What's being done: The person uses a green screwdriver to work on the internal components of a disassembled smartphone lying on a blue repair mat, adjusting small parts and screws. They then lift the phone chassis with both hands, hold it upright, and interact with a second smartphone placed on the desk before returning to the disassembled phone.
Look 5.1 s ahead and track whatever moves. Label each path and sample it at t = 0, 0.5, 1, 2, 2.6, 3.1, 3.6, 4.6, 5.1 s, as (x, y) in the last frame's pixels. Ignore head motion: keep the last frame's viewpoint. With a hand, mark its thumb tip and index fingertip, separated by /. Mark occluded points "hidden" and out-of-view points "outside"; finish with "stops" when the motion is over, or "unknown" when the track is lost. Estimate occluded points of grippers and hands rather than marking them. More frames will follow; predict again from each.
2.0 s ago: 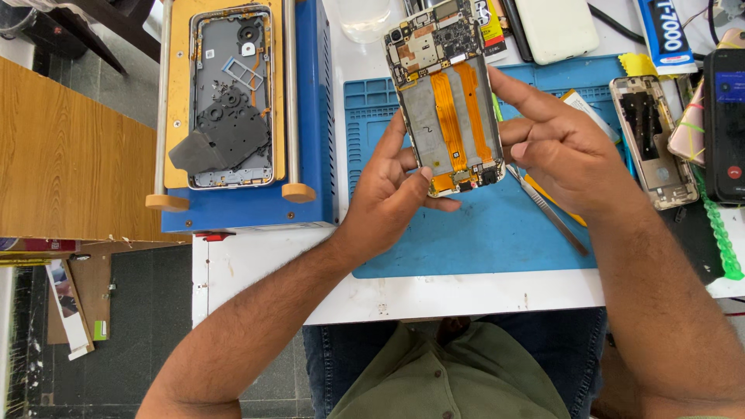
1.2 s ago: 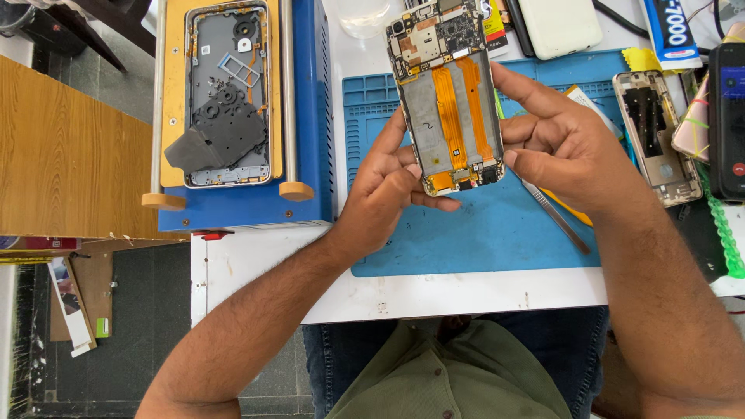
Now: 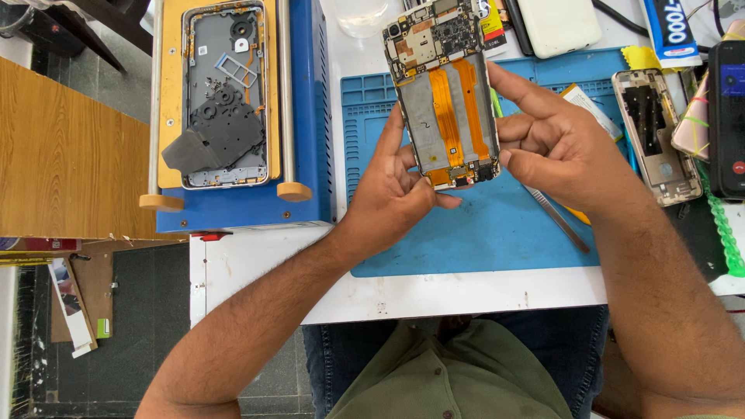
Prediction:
opened phone chassis with orange flex cables: (442, 93) (441, 93) (440, 93) (444, 118) (442, 213) (450, 228) stops
left hand: (434, 183)/(404, 92) (431, 178)/(403, 92) (434, 177)/(403, 94) (347, 274)/(355, 241) (232, 280)/(183, 248) (234, 272)/(183, 239) (228, 263)/(172, 234) (254, 257)/(177, 237) (403, 299)/(394, 256)
right hand: (507, 161)/(489, 71) (486, 163)/(484, 66) (485, 158)/(483, 62) (462, 177)/(465, 66) (465, 248)/(443, 171) (482, 406)/(426, 359) (411, 295)/(404, 288) (431, 306)/(440, 289) (518, 317)/(501, 303)

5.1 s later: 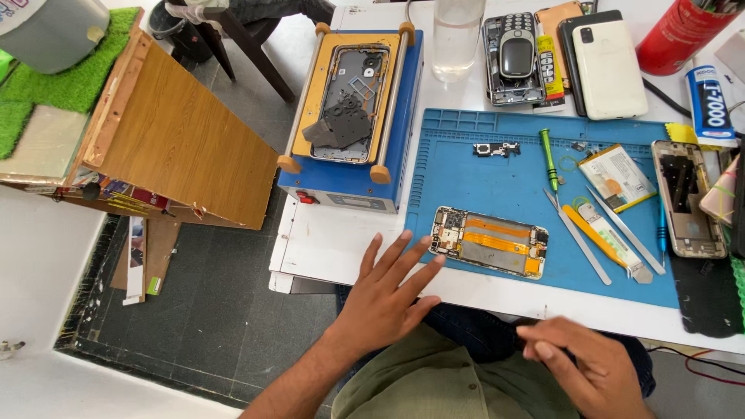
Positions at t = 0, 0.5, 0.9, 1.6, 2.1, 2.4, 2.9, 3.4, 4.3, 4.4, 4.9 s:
left hand: (432, 300)/(433, 258) (456, 305)/(444, 260) (452, 298)/(440, 252) (450, 292)/(439, 249) (455, 290)/(443, 248) (459, 289)/(446, 248) unknown
right hand: (536, 346)/(522, 331) (502, 290)/(501, 273) (515, 277)/(514, 259) (596, 202)/(592, 190) (564, 192)/(565, 188) (573, 205)/(579, 197) (560, 252)/(567, 241) (562, 253)/(568, 247) (564, 249)/(567, 241) (568, 246)/(572, 243) (560, 254)/(555, 240)

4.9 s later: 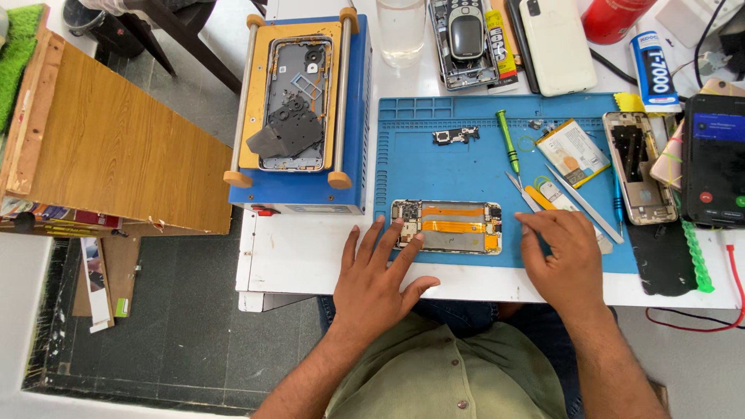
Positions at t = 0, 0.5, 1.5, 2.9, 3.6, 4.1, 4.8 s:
small black loudspeaker module: (455, 136) (455, 136) (503, 211) (516, 258) (480, 229) stops
left hand: (435, 282)/(417, 236) (425, 270)/(405, 234) (421, 268)/(404, 233) (431, 276)/(416, 230) stops
right hand: (527, 230)/(522, 217) (507, 193)/(497, 180) (515, 209)/(508, 174) (518, 289)/(514, 259) (481, 257)/(482, 228) (487, 257)/(484, 216) (481, 256)/(480, 216)

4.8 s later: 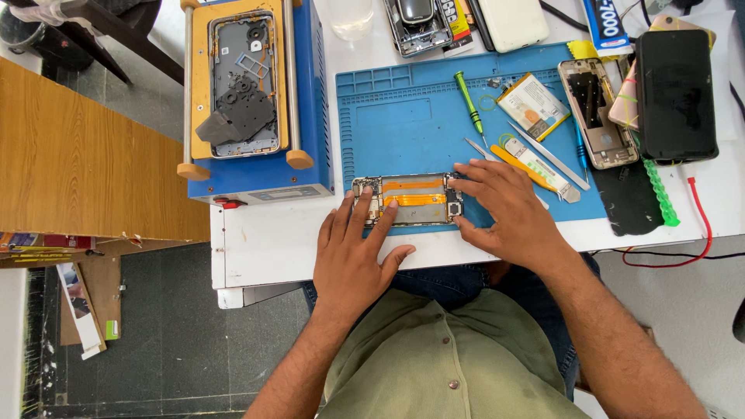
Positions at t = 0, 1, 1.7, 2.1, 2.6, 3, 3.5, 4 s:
left hand: (410, 249)/(392, 204) (409, 250)/(395, 207) (453, 261)/(445, 216) (440, 193)/(442, 176) (455, 207)/(442, 177) (451, 187)/(449, 159) (446, 173)/(450, 157) (455, 180)/(459, 169)
right hand: (459, 223)/(452, 184) (455, 229)/(447, 196) (468, 229)/(455, 200) (462, 230)/(458, 210) (451, 236)/(456, 223) (452, 222)/(450, 195) (450, 214)/(444, 204) (457, 216)/(451, 222)

